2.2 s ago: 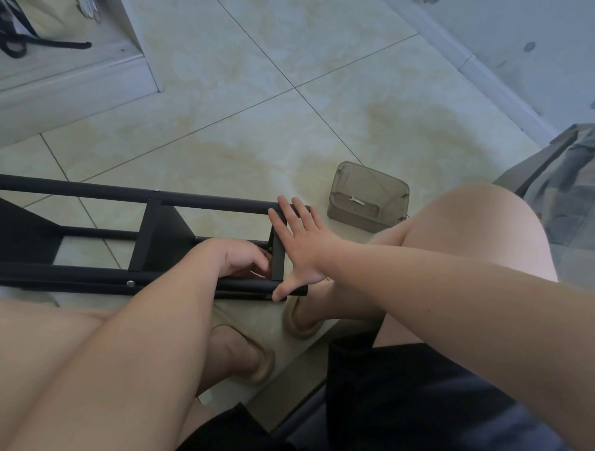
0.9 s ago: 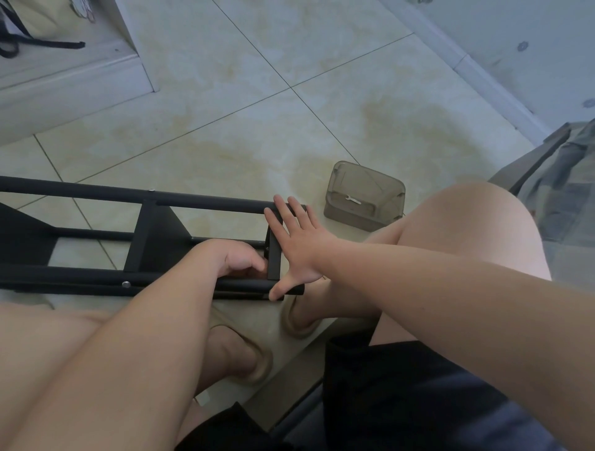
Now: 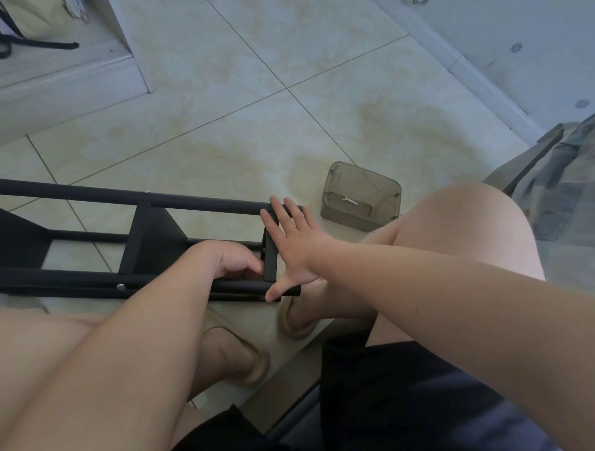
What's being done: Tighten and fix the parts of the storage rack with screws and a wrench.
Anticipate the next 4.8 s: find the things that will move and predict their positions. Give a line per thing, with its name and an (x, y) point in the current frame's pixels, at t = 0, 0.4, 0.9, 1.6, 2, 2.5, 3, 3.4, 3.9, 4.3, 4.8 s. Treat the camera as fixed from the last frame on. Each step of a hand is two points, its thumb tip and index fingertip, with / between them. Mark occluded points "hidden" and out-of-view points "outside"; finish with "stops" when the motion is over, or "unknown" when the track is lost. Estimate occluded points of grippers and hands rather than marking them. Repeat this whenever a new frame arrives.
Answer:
black storage rack: (133, 242) (133, 242) (133, 243) (133, 241) (133, 242) (133, 242) (133, 242) (131, 239) (107, 252) (101, 222) (113, 180)
left hand: (263, 279)/(267, 283) (258, 279)/(272, 280) (262, 278)/(267, 281) (256, 278)/(272, 279) (262, 278)/(264, 285) (260, 280)/(271, 282) (258, 278)/(269, 282) (255, 267)/(264, 269) (213, 298)/(194, 289) (195, 209)/(213, 203) (184, 121)/(188, 117)
right hand: (264, 298)/(266, 207) (264, 298)/(266, 206) (263, 298)/(266, 207) (263, 297)/(266, 207) (263, 297)/(266, 207) (263, 297)/(266, 207) (262, 297)/(266, 207) (263, 295)/(266, 204) (270, 281)/(264, 224) (287, 203)/(267, 167) (248, 117)/(237, 102)

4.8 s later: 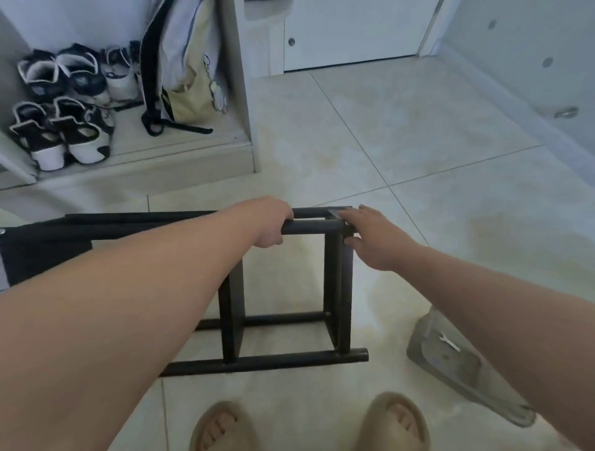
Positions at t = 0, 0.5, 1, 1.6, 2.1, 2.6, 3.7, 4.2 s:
black storage rack: (191, 284) (214, 273) (209, 268) (183, 252) (183, 252) (183, 252) (183, 252) (231, 261)
left hand: (280, 232)/(285, 227) (259, 209)/(268, 204) (238, 213)/(249, 203) (373, 262)/(374, 235) (426, 333)/(421, 331) (422, 335)/(424, 337) (306, 267)/(301, 279) (326, 280)/(318, 296)
right hand: (349, 237)/(340, 216) (303, 212)/(308, 188) (280, 211)/(288, 187) (406, 284)/(410, 251) (451, 344)/(448, 336) (420, 337)/(426, 337) (349, 311)/(342, 307) (335, 314)/(336, 310)

